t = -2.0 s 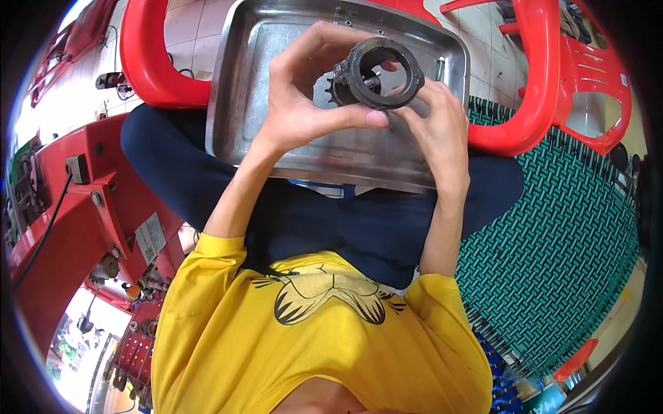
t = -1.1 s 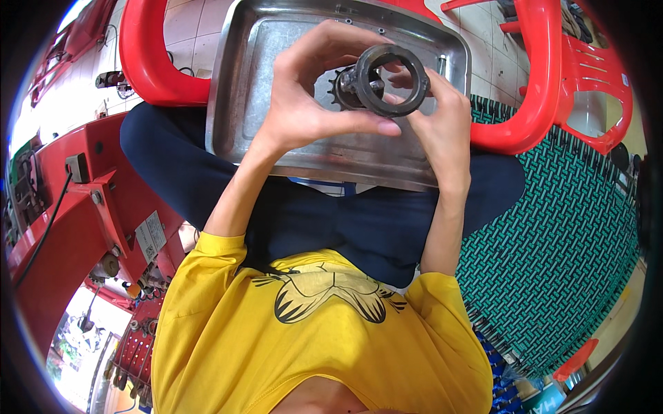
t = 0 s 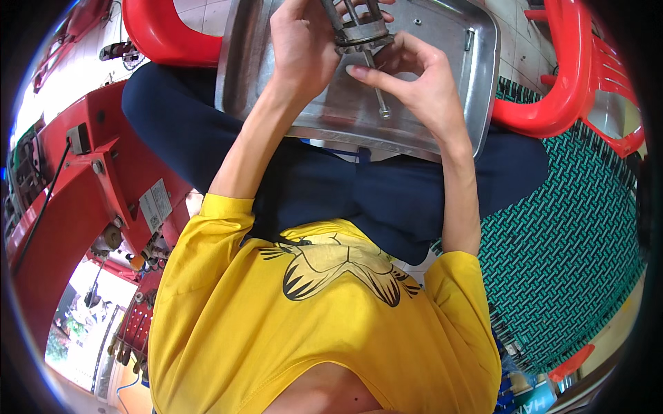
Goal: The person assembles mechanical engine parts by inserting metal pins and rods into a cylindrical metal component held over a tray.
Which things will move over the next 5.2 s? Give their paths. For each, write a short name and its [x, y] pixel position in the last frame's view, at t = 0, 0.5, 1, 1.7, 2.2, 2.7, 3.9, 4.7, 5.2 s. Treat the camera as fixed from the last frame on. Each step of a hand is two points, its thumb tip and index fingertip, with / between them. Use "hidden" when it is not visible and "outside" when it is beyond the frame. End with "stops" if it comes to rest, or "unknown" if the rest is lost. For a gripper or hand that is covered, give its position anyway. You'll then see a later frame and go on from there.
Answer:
cylindrical metal cage with sprocket end: [355, 14] [331, 24] [328, 22] [332, 21] [334, 22] [335, 21] [324, 17] stops
long steel bolt: [371, 68] [367, 62] [363, 59] [369, 62] [368, 62] [367, 60] stops
right hand: [358, 70]/[366, 61] [370, 64]/[368, 58] [364, 76]/[362, 71] [365, 74]/[370, 69] [362, 81]/[369, 66] [368, 86]/[383, 79] [371, 64]/[376, 68] [370, 75]/[378, 65] [372, 68]/[376, 61]

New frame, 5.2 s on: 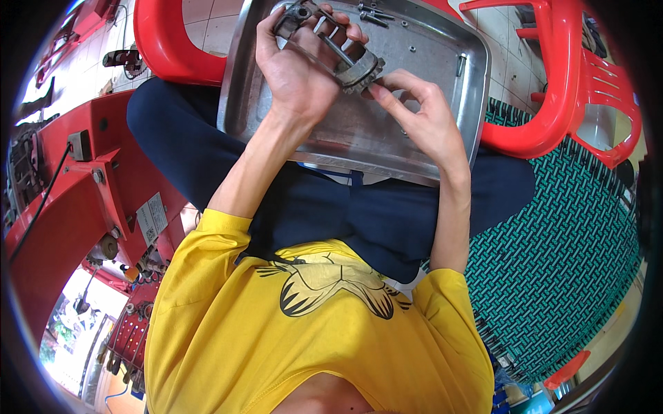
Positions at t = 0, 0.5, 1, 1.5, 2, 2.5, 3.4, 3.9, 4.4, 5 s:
cylindrical metal cage with sprocket end: [328, 46] [331, 46] [337, 49] [346, 52] [341, 52] [338, 50] [331, 41] [362, 24] [370, 26] [383, 47]
long steel bolt: [365, 83] [364, 84] [369, 88] [373, 87] [373, 91] [373, 89] [380, 71] [419, 62] [417, 61] [433, 78]
left hand: [273, 12]/[322, 12] [278, 13]/[326, 14] [282, 12]/[334, 16] [286, 10]/[356, 19] [276, 12]/[350, 12] [276, 10]/[339, 13] [266, 12]/[326, 8] [352, 3]/outside [386, 33]/outside [407, 102]/[405, 19]
right hand: [368, 95]/[371, 87] [369, 96]/[376, 90] [373, 100]/[377, 87] [375, 104]/[382, 84] [382, 111]/[385, 95] [371, 102]/[379, 91] [380, 81]/[383, 79] [415, 66]/[426, 58] [417, 65]/[420, 62] [430, 81]/[436, 67]

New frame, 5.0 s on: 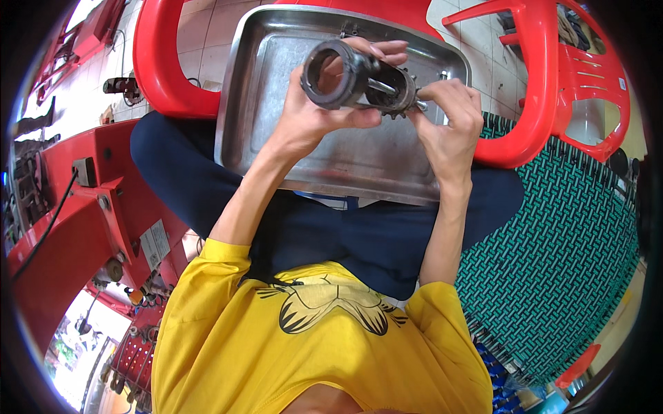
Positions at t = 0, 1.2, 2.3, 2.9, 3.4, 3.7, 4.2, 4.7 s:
cylindrical metal cage with sprocket end: [358, 80] [341, 56] hidden [343, 58] [359, 76] [360, 77] [354, 74] [341, 68]
long steel bolt: [412, 100] [399, 90] [397, 89] [391, 88] [395, 101] [391, 109] [388, 113] [385, 99]
left hand: [383, 129]/[377, 49] [335, 54]/[345, 20] unknown
right hand: [410, 104]/[414, 90] [398, 89]/[407, 84] [396, 92]/[404, 94] [390, 103]/[402, 77] [399, 109]/[420, 58] [393, 119]/[421, 55] [377, 127]/[394, 79] [385, 105]/[381, 112]

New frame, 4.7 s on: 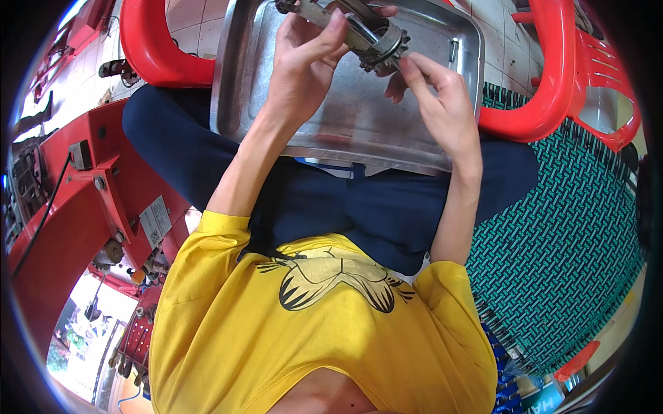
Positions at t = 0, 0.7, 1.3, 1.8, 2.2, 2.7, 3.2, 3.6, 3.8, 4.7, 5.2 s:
cylindrical metal cage with sprocket end: [345, 25] [339, 20] [337, 18] [341, 20] [337, 18] [343, 20] [344, 13] [315, 26] [299, 25] outside [307, 2]
long steel bolt: [394, 61] [394, 55] [397, 53] [397, 56] [393, 52] [400, 55] [400, 48] [384, 38] [378, 26] [387, 16] [384, 14]
left hand: [338, 17]/outside [332, 15]/outside [327, 17]/outside [333, 17]/outside [328, 15]/outside [336, 22]/outside [337, 18]/outside [308, 34]/outside [296, 37]/outside [306, 8]/outside [296, 10]/outside
right hand: [394, 67]/[389, 75] [387, 72]/[391, 66] [399, 55]/[406, 44] [384, 69]/[393, 57] [386, 64]/[387, 59] [396, 56]/[396, 54] [401, 51]/[394, 63] [388, 34]/[388, 33] [373, 9]/[378, 23] [393, 8]/[397, 13] [388, 16]/[392, 23]

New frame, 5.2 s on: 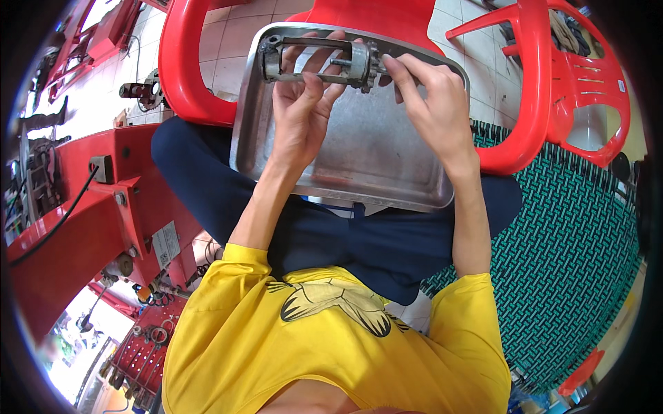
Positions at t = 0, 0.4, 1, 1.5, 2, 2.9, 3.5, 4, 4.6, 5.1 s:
long steel bolt: [381, 70] [384, 70] [386, 69] [391, 75] [386, 72] [393, 76] [392, 75] [391, 75] [391, 74] [399, 81]
left hand: [311, 71]/[309, 36] [313, 69]/[309, 35] [303, 71]/[313, 36] [319, 70]/[313, 36] [322, 67]/[313, 35] [315, 68]/[312, 38] [311, 68]/[310, 37] [311, 68]/[311, 37] [311, 64]/[313, 36] [332, 77]/[319, 37]
right hand: [384, 73]/[388, 78] [390, 66]/[395, 66] [384, 70]/[391, 64] [384, 78]/[389, 67] [384, 83]/[389, 75] [385, 74]/[390, 52] [383, 72]/[389, 66] [381, 80]/[386, 66] [386, 73]/[387, 58] [387, 84]/[394, 72]

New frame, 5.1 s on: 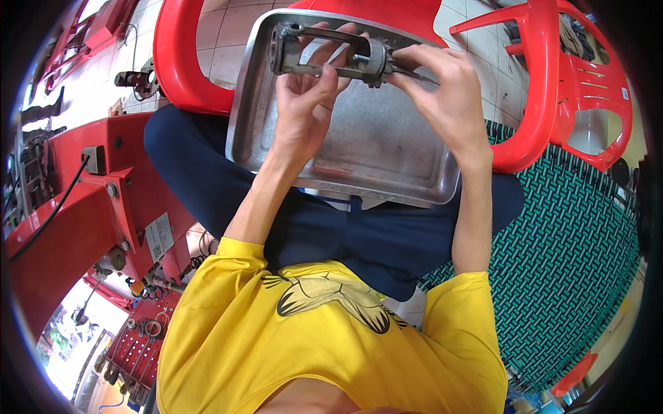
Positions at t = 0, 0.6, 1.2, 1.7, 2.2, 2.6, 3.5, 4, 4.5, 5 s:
cylindrical metal cage with sprocket end: [330, 55] [341, 61] [345, 63] [350, 68] [347, 67] [350, 70] [335, 58] [323, 58] [318, 69] [316, 69]
long steel bolt: [404, 71] [407, 73] [410, 73] [414, 83] [414, 85] [418, 89] [414, 77] [409, 72] [402, 80] [395, 77]
left hand: [335, 64]/[322, 23] [360, 80]/[338, 28] [366, 85]/[345, 30] [373, 95]/[351, 34] [368, 94]/[345, 34] [371, 96]/[350, 35] [335, 70]/[325, 25] [287, 49]/[321, 27] [261, 55]/[317, 39] [260, 54]/[320, 39]
right hand: [391, 74]/[399, 63] [402, 80]/[407, 63] [404, 88]/[407, 71] [412, 89]/[413, 71] [409, 84]/[409, 64] [409, 86]/[410, 69] [396, 76]/[401, 62] [393, 64]/[398, 60] [382, 78]/[388, 69] [384, 84]/[394, 78]

